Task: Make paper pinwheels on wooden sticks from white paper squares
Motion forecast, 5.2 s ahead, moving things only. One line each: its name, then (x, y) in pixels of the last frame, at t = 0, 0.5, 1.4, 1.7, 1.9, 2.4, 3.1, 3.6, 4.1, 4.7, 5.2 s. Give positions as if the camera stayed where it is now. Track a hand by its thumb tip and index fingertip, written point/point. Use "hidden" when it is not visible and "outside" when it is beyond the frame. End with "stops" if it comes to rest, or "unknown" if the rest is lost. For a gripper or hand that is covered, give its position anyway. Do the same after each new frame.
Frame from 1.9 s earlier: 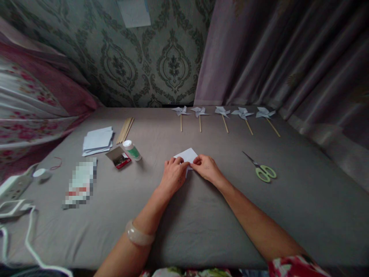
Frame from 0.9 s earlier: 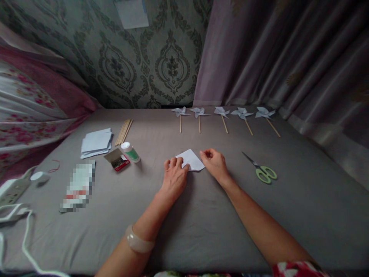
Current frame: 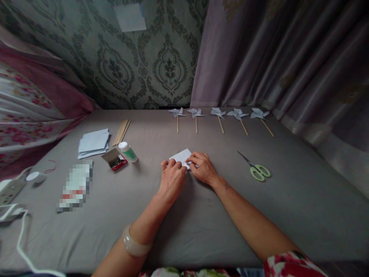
left hand: (185, 171)/(185, 175) (188, 173)/(191, 172) (176, 165)/(181, 166) (179, 168)/(184, 168) (181, 167)/(185, 163) (183, 169)/(182, 170) stops
right hand: (192, 163)/(185, 164) (203, 155)/(195, 153) (196, 165)/(185, 160) (184, 170)/(183, 169) (187, 169)/(186, 170) (188, 170)/(187, 170) (187, 166)/(186, 166) (187, 166)/(186, 164) stops

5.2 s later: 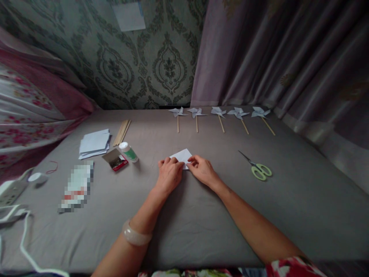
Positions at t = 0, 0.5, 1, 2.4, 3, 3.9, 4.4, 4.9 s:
left hand: (182, 167)/(184, 168) (182, 170)/(186, 171) (189, 171)/(191, 171) (177, 169)/(181, 169) (180, 169)/(182, 169) (180, 168)/(182, 170) (180, 168)/(182, 169) (180, 168)/(184, 168)
right hand: (189, 164)/(188, 161) (196, 158)/(191, 156) (201, 154)/(198, 152) (186, 172)/(185, 173) (185, 174)/(183, 173) (187, 166)/(187, 160) (185, 164)/(188, 164) (185, 165)/(188, 157)

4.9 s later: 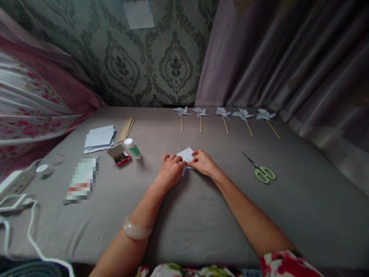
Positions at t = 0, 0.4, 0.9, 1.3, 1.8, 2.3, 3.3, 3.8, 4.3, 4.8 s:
left hand: (183, 166)/(187, 167) (183, 166)/(187, 166) (183, 166)/(187, 166) (184, 165)/(186, 166) (184, 166)/(188, 169) (176, 158)/(178, 160) (182, 165)/(177, 168) (177, 164)/(176, 167) (170, 156)/(171, 155) (174, 156)/(175, 154)
right hand: (188, 164)/(190, 156) (188, 164)/(191, 156) (187, 164)/(191, 157) (188, 163)/(191, 158) (199, 155)/(198, 154) (195, 161)/(190, 160) (191, 163)/(186, 163) (204, 156)/(198, 152) (192, 167)/(185, 164) (186, 173)/(187, 173)

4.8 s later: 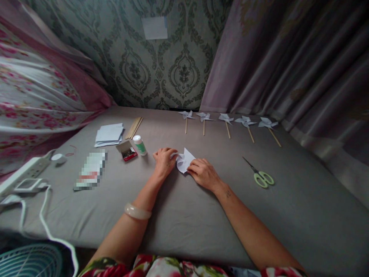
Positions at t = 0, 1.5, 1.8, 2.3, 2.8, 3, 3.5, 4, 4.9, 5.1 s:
left hand: (177, 155)/(178, 153) (181, 163)/(183, 167) (181, 163)/(183, 168) (181, 164)/(183, 167) (181, 164)/(185, 166) (181, 165)/(185, 167) (181, 165)/(185, 168) (181, 165)/(184, 168) (177, 162)/(183, 164) (172, 157)/(179, 157)
right hand: (187, 171)/(188, 172) (188, 164)/(187, 163) (188, 164)/(187, 163) (188, 163)/(188, 163) (188, 163)/(188, 162) (188, 163)/(188, 162) (188, 163)/(188, 162) (188, 163)/(187, 162) (190, 165)/(183, 165) (189, 165)/(184, 167)

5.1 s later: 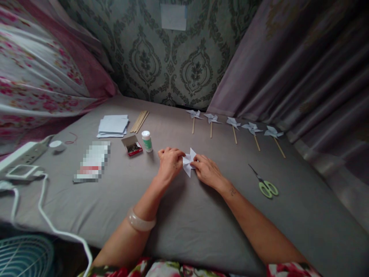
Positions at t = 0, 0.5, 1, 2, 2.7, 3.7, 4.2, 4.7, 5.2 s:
left hand: (180, 156)/(186, 158) (179, 155)/(185, 156) (177, 154)/(183, 154) (179, 155)/(184, 156) (185, 160)/(181, 162) (180, 155)/(181, 154) (184, 156)/(187, 155) (188, 161)/(190, 161) (190, 166)/(190, 168)
right hand: (196, 166)/(189, 167) (196, 165)/(190, 165) (197, 164)/(190, 162) (192, 166)/(189, 167) (212, 157)/(206, 154) (202, 170)/(197, 165) (195, 175)/(194, 176) (193, 176)/(192, 176) (195, 171)/(193, 173)

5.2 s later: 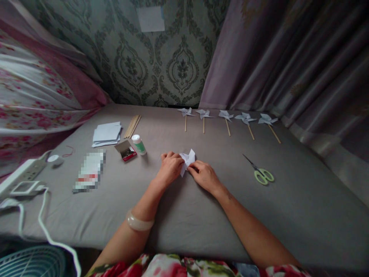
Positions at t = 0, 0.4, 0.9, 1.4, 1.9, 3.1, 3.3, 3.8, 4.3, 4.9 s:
left hand: (183, 164)/(185, 166) (183, 164)/(184, 167) (184, 165)/(184, 168) (184, 165)/(184, 168) (184, 166)/(185, 169) (184, 166)/(187, 168) (184, 166)/(187, 169) (184, 166)/(187, 169) (173, 152)/(177, 151) (169, 151)/(172, 148)
right hand: (189, 168)/(187, 170) (188, 167)/(188, 164) (189, 166)/(190, 161) (190, 165)/(191, 160) (190, 164)/(191, 161) (189, 164)/(186, 162) (189, 164)/(186, 162) (189, 166)/(186, 165) (189, 167)/(187, 169) (194, 160)/(189, 159)

